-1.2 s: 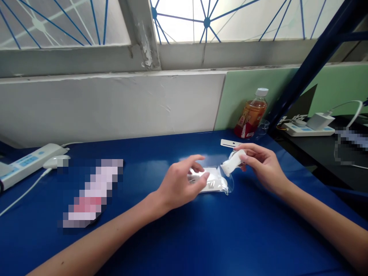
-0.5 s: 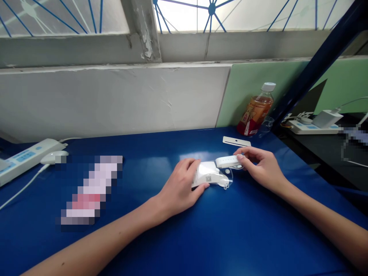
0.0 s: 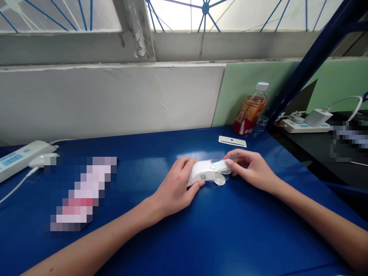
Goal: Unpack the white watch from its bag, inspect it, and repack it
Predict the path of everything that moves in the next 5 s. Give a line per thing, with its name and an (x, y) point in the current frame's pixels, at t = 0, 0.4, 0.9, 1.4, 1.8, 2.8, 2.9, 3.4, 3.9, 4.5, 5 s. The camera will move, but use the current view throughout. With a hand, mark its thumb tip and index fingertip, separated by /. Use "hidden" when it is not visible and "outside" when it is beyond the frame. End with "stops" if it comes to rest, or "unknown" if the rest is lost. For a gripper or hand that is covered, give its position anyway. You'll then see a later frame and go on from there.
left hand: (201, 181)/(201, 166) (203, 183)/(201, 164) (204, 183)/(202, 163) (203, 183)/(201, 163) (203, 183)/(201, 162) (205, 184)/(205, 163) (205, 185)/(204, 164) (205, 185)/(204, 164) (206, 185)/(205, 164) stops
right hand: (227, 162)/(225, 163) (230, 172)/(223, 167) (225, 173)/(216, 172) (230, 177)/(219, 175) (225, 194)/(211, 175) (223, 185)/(211, 169) (223, 184)/(211, 170) (225, 185)/(210, 169) (221, 191)/(209, 173) (229, 170)/(214, 162) (232, 169)/(222, 169)

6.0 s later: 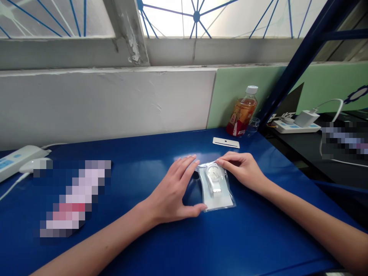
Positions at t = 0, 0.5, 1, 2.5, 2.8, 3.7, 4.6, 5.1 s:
white wristwatch: (214, 179) (211, 182) (206, 175) stops
clear plastic bag with white card insert: (216, 186) (215, 192) (206, 183) (206, 182) (206, 182) (205, 181) (201, 177) (202, 175)
left hand: (203, 204)/(203, 161) (202, 206)/(204, 172) (196, 188)/(199, 165) (201, 203)/(195, 162) (200, 202)/(195, 162) (200, 200)/(196, 161) (198, 190)/(195, 164) (197, 189)/(192, 163)
right hand: (218, 162)/(216, 166) (216, 167)/(211, 164) (218, 200)/(207, 160) (220, 203)/(209, 158) (221, 202)/(209, 157) (220, 197)/(208, 159) (219, 186)/(208, 160) (219, 188)/(211, 160)

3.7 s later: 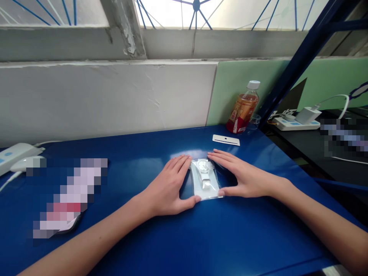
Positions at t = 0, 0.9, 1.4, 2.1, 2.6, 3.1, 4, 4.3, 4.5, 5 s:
clear plastic bag with white card insert: (205, 179) (200, 175) (202, 173) (201, 172) (202, 172) (201, 171) (203, 170) (204, 174) stops
left hand: (199, 199)/(195, 159) (197, 189)/(194, 162) (196, 188)/(191, 161) (195, 186)/(188, 157) (195, 186)/(189, 159) (195, 183)/(196, 162) (190, 177)/(191, 154) (194, 184)/(194, 161) (195, 182)/(194, 162) (199, 189)/(191, 163)
right hand: (220, 196)/(208, 157) (219, 184)/(208, 158) (219, 186)/(210, 158) (219, 185)/(209, 156) (220, 186)/(210, 158) (220, 186)/(209, 160) (219, 167)/(214, 159) (220, 165)/(213, 159) (220, 181)/(210, 160) (218, 187)/(208, 160)

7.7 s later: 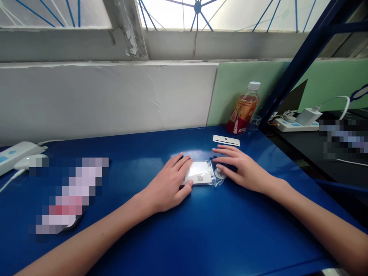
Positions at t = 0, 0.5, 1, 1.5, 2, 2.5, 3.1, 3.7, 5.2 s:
white wristwatch: hidden hidden hidden (217, 166) (216, 170) (234, 160) (239, 154) (204, 137) (194, 152)
clear plastic bag with white card insert: (201, 173) (200, 175) (200, 175) (199, 173) (198, 175) (197, 174) (198, 176) (198, 177) (194, 171)
left hand: (193, 181)/(195, 161) (199, 189)/(193, 161) (199, 186)/(195, 163) (196, 185)/(192, 163) (199, 189)/(193, 160) (197, 186)/(193, 165) (198, 188)/(193, 163) (202, 187)/(203, 163) (198, 163)/(213, 176)
right hand: (220, 167)/(211, 163) (217, 175)/(209, 168) (214, 179)/(207, 170) (228, 171)/(220, 164) (215, 181)/(207, 167) (229, 166)/(225, 159) (240, 138)/(227, 140) (202, 121)/(187, 115) (189, 132)/(172, 141)

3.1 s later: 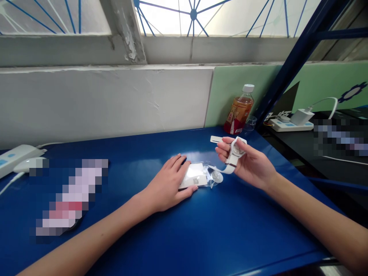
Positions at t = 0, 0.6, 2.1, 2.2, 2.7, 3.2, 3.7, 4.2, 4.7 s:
white wristwatch: (235, 154) (201, 138) (191, 152) (192, 152) (192, 152) (190, 152) (191, 149) (191, 152) (191, 153)
left hand: (196, 188)/(191, 163) (199, 186)/(200, 163) (195, 163)/(210, 175) (195, 162)/(210, 174) (196, 162)/(210, 173) (191, 159)/(204, 171) (196, 162)/(208, 166) (201, 166)/(211, 170) (203, 168)/(208, 168)
right hand: (235, 139)/(222, 140) (199, 122)/(184, 118) (186, 133)/(170, 142) (188, 132)/(170, 140) (192, 124)/(170, 139) (192, 130)/(172, 140) (185, 123)/(174, 131) (186, 129)/(167, 136) (186, 145)/(170, 136)

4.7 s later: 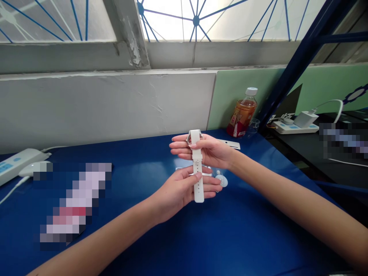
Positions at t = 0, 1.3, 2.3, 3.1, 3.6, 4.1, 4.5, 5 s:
white wristwatch: (197, 156) (196, 158) (192, 154) (192, 155) (192, 155) (190, 150) (200, 165) (204, 172)
left hand: (209, 172)/(214, 172) (208, 176)/(213, 173) (201, 162)/(206, 165) (203, 163)/(207, 172) (202, 161)/(207, 173) (196, 159)/(200, 164) (193, 173)/(199, 163) (198, 179)/(204, 165)
right hand: (191, 149)/(175, 140) (196, 132)/(174, 140) (183, 137)/(176, 145) (199, 117)/(174, 139) (201, 115)/(174, 143) (206, 147)/(197, 141) (218, 177)/(206, 157) (223, 179)/(208, 172)

